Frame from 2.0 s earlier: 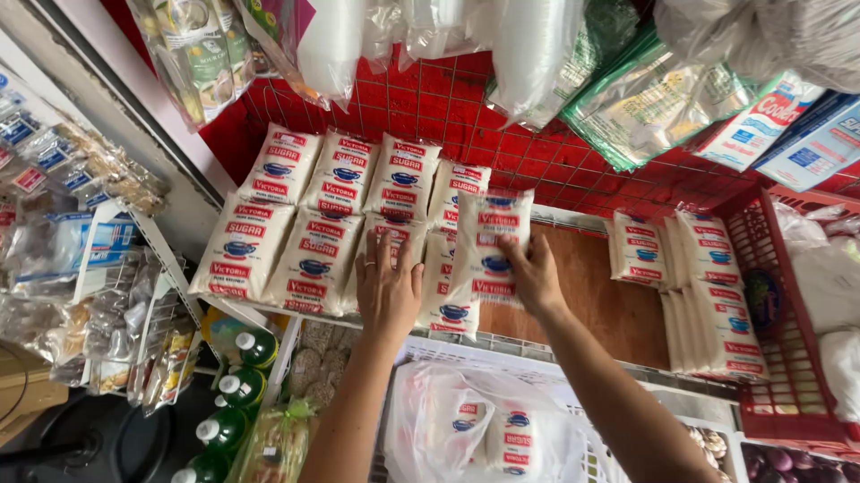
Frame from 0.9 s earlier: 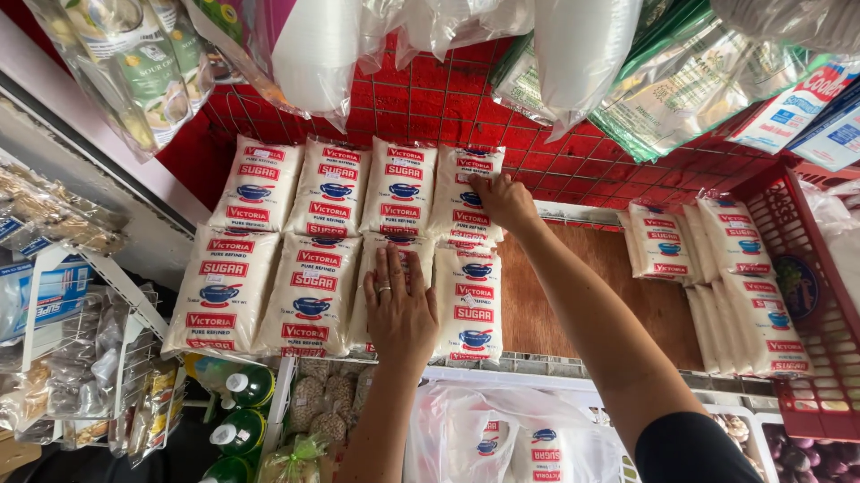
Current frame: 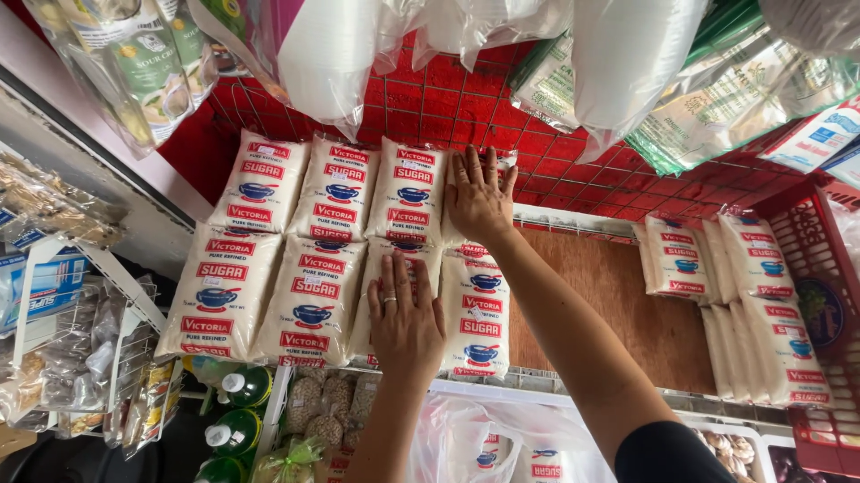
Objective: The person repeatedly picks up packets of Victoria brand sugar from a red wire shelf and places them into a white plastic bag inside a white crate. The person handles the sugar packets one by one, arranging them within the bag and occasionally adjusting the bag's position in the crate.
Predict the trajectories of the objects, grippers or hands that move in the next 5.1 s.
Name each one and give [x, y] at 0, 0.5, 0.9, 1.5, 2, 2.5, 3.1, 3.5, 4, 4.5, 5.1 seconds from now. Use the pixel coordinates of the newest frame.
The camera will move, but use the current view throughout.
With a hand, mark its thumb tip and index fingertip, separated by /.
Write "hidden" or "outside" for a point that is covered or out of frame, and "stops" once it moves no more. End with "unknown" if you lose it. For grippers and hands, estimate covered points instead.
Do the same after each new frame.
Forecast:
Victoria sugar packet: [474, 196] [483, 234] stops
Victoria sugar packet: [544, 463] [544, 463] [544, 463] [544, 463] [544, 463] [555, 482] [566, 476] outside outside outside outside
white plastic bag: [508, 444] [508, 444] [508, 444] [508, 444] [517, 482] [516, 482] outside stops
left hand: [438, 298]/[417, 260] [437, 305]/[418, 266] [490, 366]/[480, 319] outside [530, 460]/[523, 450] [544, 428]/[521, 409] outside/[550, 467] outside outside outside outside
right hand: [450, 184]/[458, 151] [468, 190]/[462, 154] [574, 333]/[570, 306] outside [576, 468]/[576, 427] [577, 466]/[572, 441] [580, 463]/[565, 445] [663, 477]/[594, 442] outside outside [724, 432]/[660, 401]

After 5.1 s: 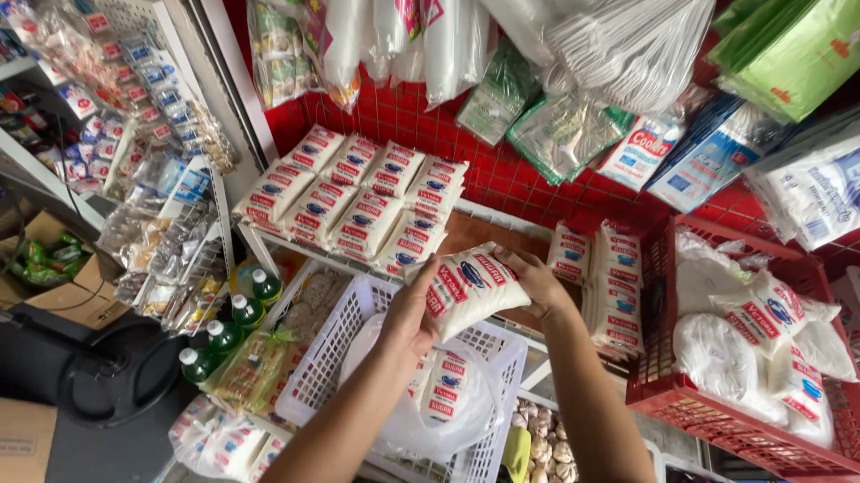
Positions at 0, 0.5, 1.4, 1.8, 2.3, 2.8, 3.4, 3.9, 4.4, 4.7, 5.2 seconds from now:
Victoria sugar packet: [473, 287] [461, 289] [439, 341] [441, 321] [419, 370] [424, 324] [426, 246] [429, 255] stops
left hand: [428, 262]/[442, 270] [474, 275]/[466, 268] [418, 334]/[438, 314] [425, 334]/[432, 303] [416, 352]/[415, 348] [417, 298]/[417, 301] [401, 239]/[404, 243] [402, 247]/[407, 250] [401, 251]/[404, 251] [399, 264]/[397, 252] [387, 284]/[384, 272]
right hand: [499, 250]/[487, 252] [502, 303]/[464, 287] [431, 319]/[421, 295] [447, 284]/[444, 265] [436, 345]/[422, 349] [428, 299]/[423, 301] [427, 225]/[425, 232] [429, 233]/[431, 238] [427, 238]/[438, 243] [426, 242]/[438, 243] [418, 232]/[439, 210]

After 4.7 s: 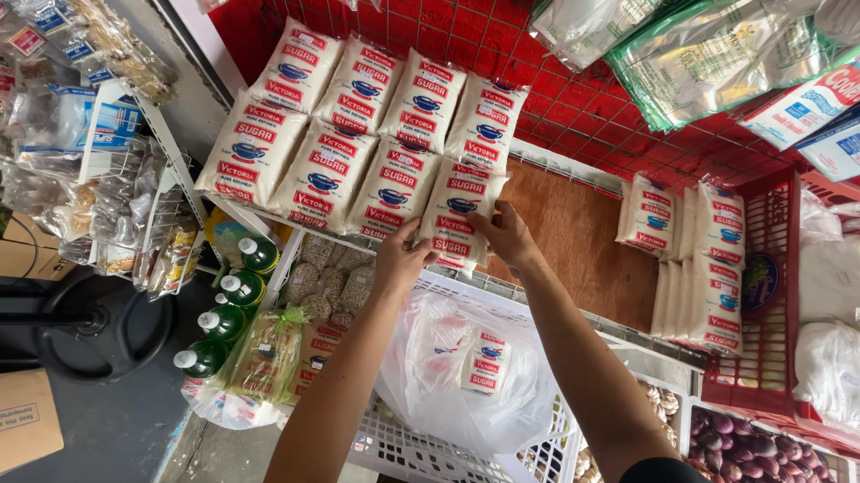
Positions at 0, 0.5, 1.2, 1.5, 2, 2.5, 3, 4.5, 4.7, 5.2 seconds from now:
Victoria sugar packet: [445, 345] [445, 345] [445, 345] [445, 345] [445, 345] [416, 333] [416, 325] [420, 335] [420, 335] [428, 336]
white plastic bag: [466, 372] [466, 372] [466, 372] [466, 372] [466, 372] [456, 359] [449, 353] [453, 362] stops
left hand: [430, 242]/[423, 220] [418, 274]/[410, 252] [430, 315]/[434, 305] [447, 325]/[450, 319] [477, 386]/[477, 381] [409, 331]/[404, 325] [412, 313]/[407, 312] [411, 335]/[403, 329] [410, 334]/[402, 332] [422, 322]/[414, 338]
right hand: [471, 216]/[480, 207] [463, 208]/[490, 169] [450, 211]/[459, 174] [522, 264]/[506, 260] [503, 385]/[495, 372] [476, 352]/[470, 328] [460, 332]/[456, 321] [453, 335]/[441, 327] [457, 333]/[446, 327] [438, 347]/[434, 326]

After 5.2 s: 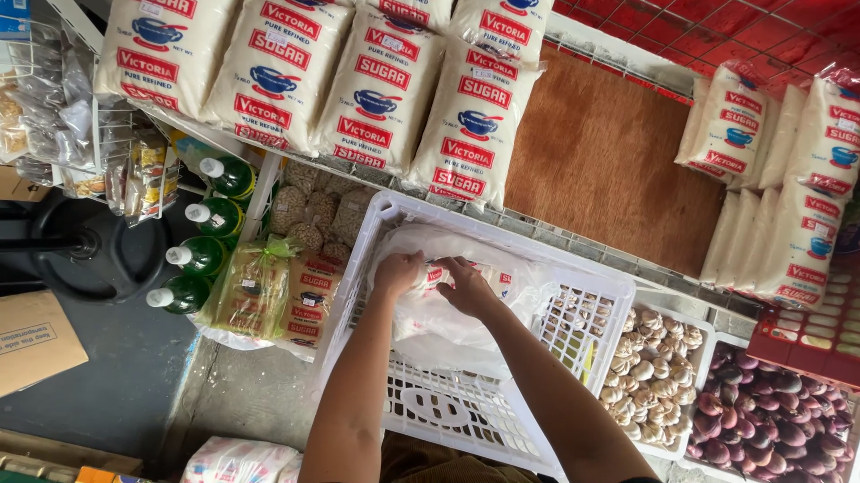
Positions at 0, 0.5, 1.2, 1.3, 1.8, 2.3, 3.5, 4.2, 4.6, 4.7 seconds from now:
Victoria sugar packet: [425, 278] [424, 284] [442, 302] [441, 303] [476, 387] outside outside outside outside [521, 414]
left hand: [423, 254]/[415, 269] [419, 264]/[419, 271] [449, 304]/[440, 286] [451, 306]/[436, 279] [483, 348]/[465, 287] [497, 447]/[484, 370] [554, 427]/[553, 375] outside/[655, 396] [545, 424]/[612, 294] [502, 404]/[488, 113]
right hand: [439, 287]/[435, 263] [427, 303]/[426, 269] [443, 307]/[446, 295] [453, 307]/[452, 284] [519, 291]/[514, 275] [645, 440]/[678, 349] [637, 403]/[630, 301] [568, 459]/[540, 356] [524, 420]/[537, 314] [530, 388]/[534, 292]

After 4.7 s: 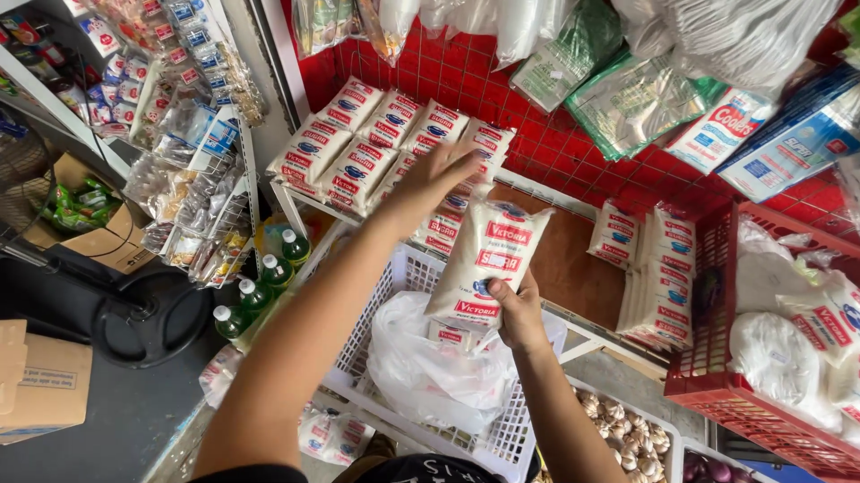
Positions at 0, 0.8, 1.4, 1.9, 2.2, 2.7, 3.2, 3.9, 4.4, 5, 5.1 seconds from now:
Victoria sugar packet: [489, 264] [424, 284] [374, 229] [310, 143] [314, 149] [320, 159] [324, 168] [312, 151] [317, 141] stops
left hand: [480, 169]/[481, 155] [425, 280]/[422, 272] [372, 228]/[372, 220] [313, 140]/[314, 130] [316, 146]/[324, 139] [323, 138]/[322, 140] [320, 130]/[310, 144] [338, 136]/[339, 117] [347, 142]/[340, 106] [433, 310]/[441, 271] [444, 322]/[457, 283]
right hand: [496, 286]/[499, 257] [433, 273]/[430, 275] [387, 230]/[387, 227] [362, 182]/[362, 163] [343, 181]/[359, 154] [342, 187]/[354, 157] [342, 188]/[353, 157] [340, 185]/[350, 155] [348, 177]/[358, 152] [448, 269]/[442, 260] [465, 289]/[459, 281]

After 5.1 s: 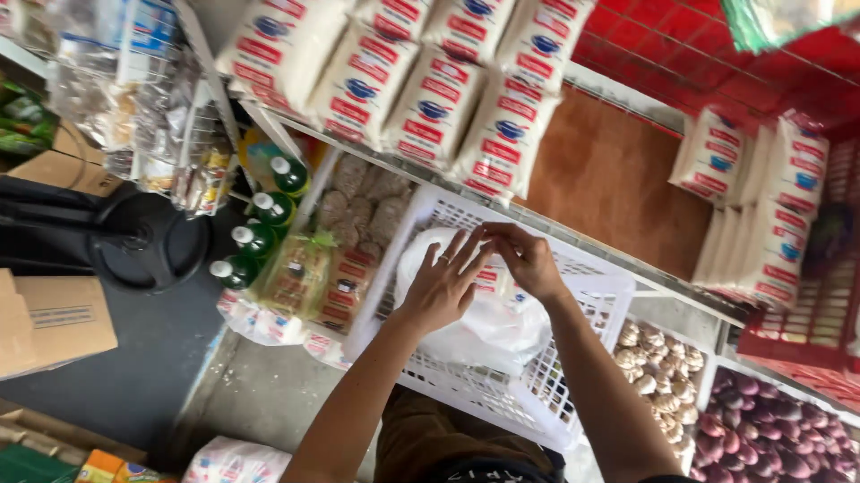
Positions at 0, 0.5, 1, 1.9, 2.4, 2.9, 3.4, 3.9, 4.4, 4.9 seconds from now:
Victoria sugar packet: [489, 278] [489, 278] [489, 278] [477, 286] [484, 294] [507, 279] [596, 281] [575, 288] [537, 293] [520, 275]
left hand: [472, 286]/[488, 241] [486, 325]/[490, 291] [480, 325]/[480, 298] [474, 319]/[465, 308] [461, 314]/[459, 310] [466, 286]/[465, 265] [612, 289]/[600, 259] [623, 342]/[588, 270] [550, 280]/[525, 271] [445, 252]/[463, 246]
right hand: [497, 244]/[488, 233] [505, 306]/[502, 290] [485, 287]/[478, 275] [470, 286]/[477, 256] [475, 309]/[483, 284] [510, 298]/[518, 263] [651, 274]/[610, 248] [645, 270]/[599, 255] [612, 250]/[584, 232] [618, 292]/[571, 262]

